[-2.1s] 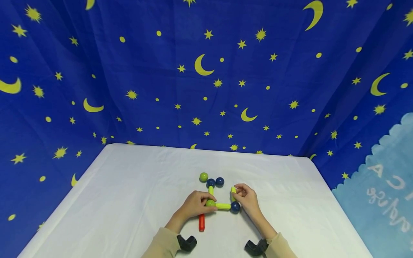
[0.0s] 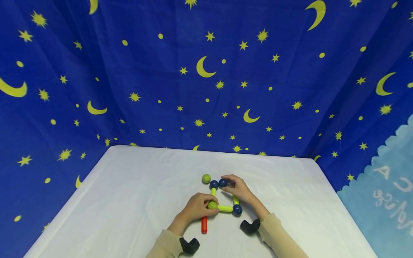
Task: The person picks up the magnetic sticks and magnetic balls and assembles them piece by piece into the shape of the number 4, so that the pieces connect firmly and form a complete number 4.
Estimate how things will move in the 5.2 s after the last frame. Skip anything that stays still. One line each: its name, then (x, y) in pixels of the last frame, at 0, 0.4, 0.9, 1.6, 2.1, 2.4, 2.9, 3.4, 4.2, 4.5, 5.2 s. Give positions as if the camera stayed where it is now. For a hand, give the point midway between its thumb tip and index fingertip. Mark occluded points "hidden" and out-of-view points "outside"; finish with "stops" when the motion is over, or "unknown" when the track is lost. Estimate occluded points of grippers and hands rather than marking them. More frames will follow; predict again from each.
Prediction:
dark blue magnetic ball: (223, 183) (223, 184) (231, 183) (234, 186) stops
right hand: (220, 183) (221, 183) (228, 182) (232, 185) (232, 185) (231, 185) (232, 184) (233, 184) (235, 184) (241, 184) (240, 192)

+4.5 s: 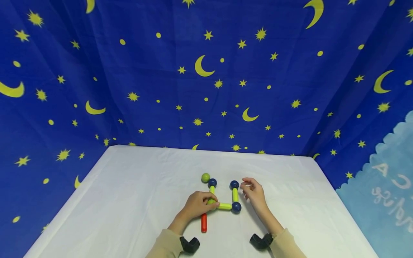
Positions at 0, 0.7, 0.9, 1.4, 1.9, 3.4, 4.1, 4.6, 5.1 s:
red magnetic stick: (204, 223) (204, 223) (204, 223) (204, 223) (204, 223) (212, 223) (223, 222) (233, 221) (237, 220)
right hand: (240, 183) (239, 191) (235, 194) (224, 206) (207, 218) (208, 226) (218, 227) (228, 225) (232, 225)

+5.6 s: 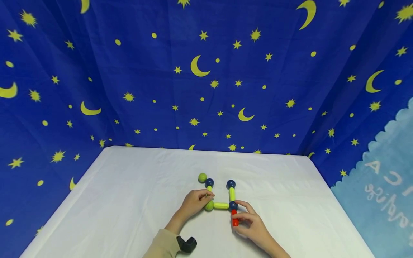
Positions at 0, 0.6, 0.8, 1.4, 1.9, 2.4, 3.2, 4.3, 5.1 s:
right hand: (230, 223) (234, 210) (235, 206) (222, 196) (212, 188) (204, 178) (199, 172) (198, 178) (201, 180)

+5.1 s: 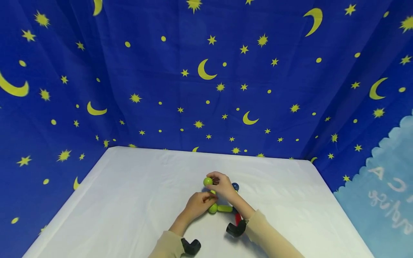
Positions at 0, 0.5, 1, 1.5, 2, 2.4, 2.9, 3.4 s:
green magnetic ball: (208, 182) (215, 192) (221, 207) (229, 222) (239, 232) (242, 237) stops
right hand: (205, 182) (212, 191) (218, 207) (226, 221) (235, 231) (237, 236) stops

